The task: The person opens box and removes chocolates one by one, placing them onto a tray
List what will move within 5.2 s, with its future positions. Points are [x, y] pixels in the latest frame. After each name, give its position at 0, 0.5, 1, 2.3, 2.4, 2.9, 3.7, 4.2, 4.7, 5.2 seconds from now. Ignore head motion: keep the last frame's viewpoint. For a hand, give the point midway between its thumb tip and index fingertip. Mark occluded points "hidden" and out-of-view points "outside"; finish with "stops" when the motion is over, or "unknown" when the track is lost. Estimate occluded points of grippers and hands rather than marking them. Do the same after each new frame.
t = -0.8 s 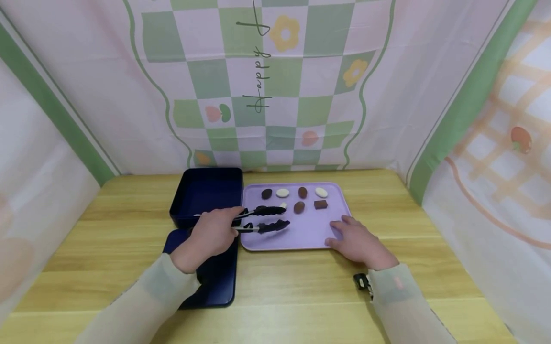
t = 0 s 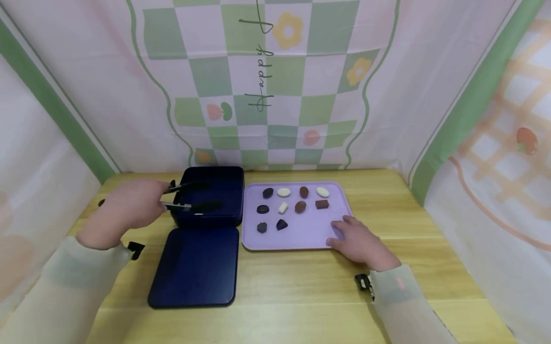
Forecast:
black and steel tongs: [175, 197] [185, 197] [191, 195] [211, 177] [213, 177] [196, 178] [161, 170] [198, 167] [270, 181] [290, 189]
white oval chocolate: hidden hidden hidden hidden hidden hidden [204, 203] [243, 198] [293, 216] [300, 222]
left hand: [178, 197] [185, 208] [185, 184] [215, 167] [217, 168] [201, 168] [166, 157] [201, 153] [278, 169] [299, 179]

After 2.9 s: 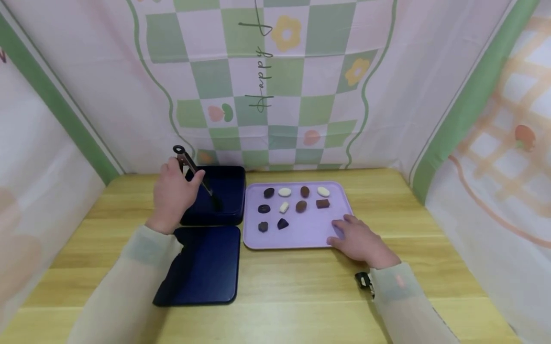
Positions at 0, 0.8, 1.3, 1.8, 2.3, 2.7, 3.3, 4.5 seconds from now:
black and steel tongs: [198, 178] [164, 171] [199, 167] [270, 181] [289, 188] [277, 184] [221, 172] hidden
white oval chocolate: hidden [206, 203] [244, 198] [293, 215] [300, 221] stops
left hand: [203, 168] [169, 157] [202, 153] [278, 169] [299, 179] [283, 173] [227, 166] unknown

